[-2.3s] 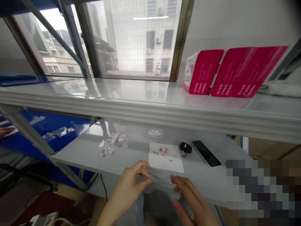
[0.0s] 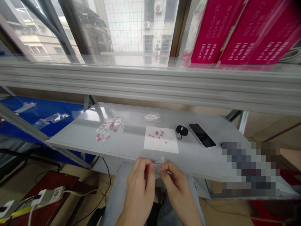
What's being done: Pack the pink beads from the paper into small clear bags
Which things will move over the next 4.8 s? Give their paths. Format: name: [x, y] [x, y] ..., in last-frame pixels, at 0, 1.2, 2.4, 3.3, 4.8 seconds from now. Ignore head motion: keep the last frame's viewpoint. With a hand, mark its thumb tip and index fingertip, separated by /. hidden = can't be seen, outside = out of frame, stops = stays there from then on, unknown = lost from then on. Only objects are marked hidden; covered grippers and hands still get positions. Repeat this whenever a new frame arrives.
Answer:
small clear zip bag: [159, 166] [160, 166] [152, 161] [155, 154] [156, 132]
left hand: [151, 166]/[154, 171] [148, 152]/[158, 149] [142, 148]/[147, 145] [145, 143]/[151, 143] [151, 125]/[153, 125]
right hand: [160, 168]/[162, 179] [162, 168]/[157, 160] [155, 167]/[152, 160] [163, 157]/[162, 149] [158, 133]/[158, 128]

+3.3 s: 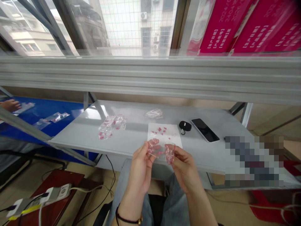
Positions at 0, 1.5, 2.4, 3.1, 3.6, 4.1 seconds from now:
small clear zip bag: [161, 151] [161, 127] [161, 121] [149, 122] [159, 124] [159, 125]
handful of pink beads: hidden [161, 131] hidden [176, 125] [170, 125] [170, 126]
left hand: [150, 140]/[155, 140] [155, 122]/[156, 122] [160, 118]/[163, 118] [147, 121]/[151, 118] [156, 122]/[159, 121] [155, 123]/[158, 121]
right hand: [169, 154]/[167, 146] [162, 130]/[162, 125] unknown

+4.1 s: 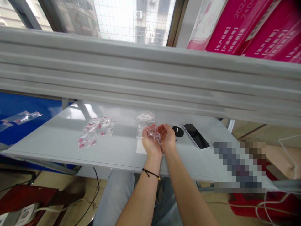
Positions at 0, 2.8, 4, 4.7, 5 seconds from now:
small clear zip bag: [151, 133] [146, 117] stops
small clear zip bag: hidden [97, 131] [162, 177] [160, 183] [161, 203]
left hand: [146, 129]/[150, 127] [93, 131]/[97, 132] [160, 183]/[164, 185] [160, 185]/[164, 197] [159, 190]/[158, 208]
right hand: [163, 126]/[162, 129] [188, 149]/[184, 152] [157, 185]/[158, 194] [159, 192]/[157, 200] [160, 201]/[160, 210]

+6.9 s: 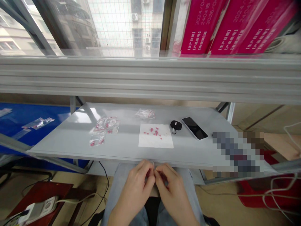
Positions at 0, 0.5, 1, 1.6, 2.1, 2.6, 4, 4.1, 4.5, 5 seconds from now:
small clear zip bag: [154, 168] [156, 174] [159, 176] [158, 168] [155, 159] [158, 164] [139, 154] [139, 155] [142, 159] [145, 159]
handful of pink beads: hidden hidden hidden hidden hidden [147, 163] [127, 157] [126, 157] [131, 158] [140, 162]
left hand: [151, 172]/[154, 179] [155, 172]/[156, 181] [155, 174]/[159, 179] [153, 171]/[156, 176] [154, 167]/[156, 174] [142, 165]/[146, 173] [137, 148]/[133, 141] [138, 147]/[133, 141] [140, 147]/[140, 143] [139, 147]/[144, 145]
right hand: [156, 172]/[154, 178] [158, 173]/[154, 177] [162, 171]/[158, 176] [161, 169]/[161, 174] [160, 173]/[152, 177] [159, 166]/[154, 161] [163, 148]/[158, 145] [161, 147]/[156, 144] [155, 149]/[151, 145] [156, 149]/[152, 144]

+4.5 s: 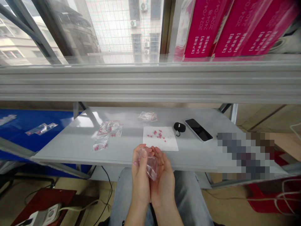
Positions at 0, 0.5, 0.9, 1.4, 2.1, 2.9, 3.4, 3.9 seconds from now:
small clear zip bag: [148, 164] [152, 163] [150, 161] [155, 163] [158, 163] [148, 158] [136, 151] [151, 136]
handful of pink beads: [136, 163] [145, 167] [152, 170] [160, 173] [162, 171] [165, 168] [175, 130] [167, 128]
left hand: [145, 151]/[145, 147] [144, 151]/[149, 149] [143, 149]/[146, 146] [147, 152]/[151, 143] [151, 149]/[153, 148] [138, 151]/[137, 150] [130, 145]/[128, 145] [151, 133]/[153, 132]
right hand: [160, 152]/[155, 149] [161, 153]/[156, 148] [161, 151]/[156, 146] [162, 154]/[159, 150] [164, 155]/[160, 150] [168, 154]/[166, 148] [173, 122]/[173, 121] [167, 121]/[166, 122]

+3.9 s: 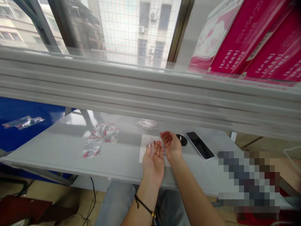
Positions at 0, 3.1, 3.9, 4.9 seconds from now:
small clear zip bag: [152, 149] [148, 124] stops
small clear zip bag: hidden [143, 172] [158, 189] [163, 189]
left hand: [151, 143]/[154, 143] [129, 169]/[131, 179] [155, 189]/[150, 189] [162, 200]/[165, 202]

